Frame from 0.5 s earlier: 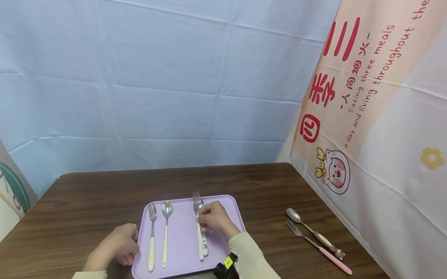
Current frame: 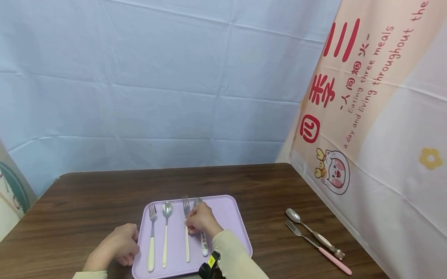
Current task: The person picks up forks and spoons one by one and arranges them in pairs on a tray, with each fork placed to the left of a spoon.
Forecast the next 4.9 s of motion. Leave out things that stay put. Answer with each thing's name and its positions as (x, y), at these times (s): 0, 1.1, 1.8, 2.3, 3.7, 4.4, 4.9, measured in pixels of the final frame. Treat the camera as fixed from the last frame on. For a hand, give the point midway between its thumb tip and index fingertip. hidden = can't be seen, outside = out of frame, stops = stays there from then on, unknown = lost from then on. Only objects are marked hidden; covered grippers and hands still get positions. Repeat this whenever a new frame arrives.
right hand: (192, 223) (195, 223) (180, 233) (186, 232) (262, 226) (295, 229) (319, 240)

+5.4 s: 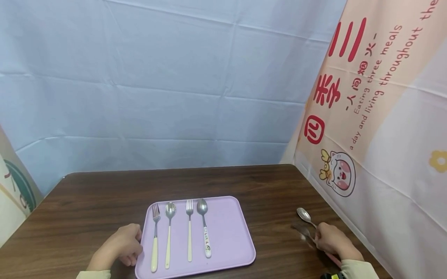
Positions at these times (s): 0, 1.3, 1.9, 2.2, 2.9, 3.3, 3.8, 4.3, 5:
fork with pink handle: hidden (311, 236) (305, 230) (298, 228) (283, 222) (259, 218) (239, 219) (226, 226) (225, 228)

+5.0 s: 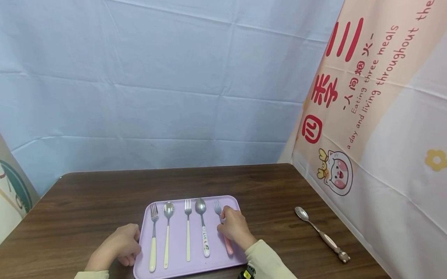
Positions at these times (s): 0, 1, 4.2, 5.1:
spoon with bear-shaped handle end: (321, 233) (321, 233) (319, 232) (294, 223)
right hand: (228, 223) (224, 227) (324, 233) (300, 226)

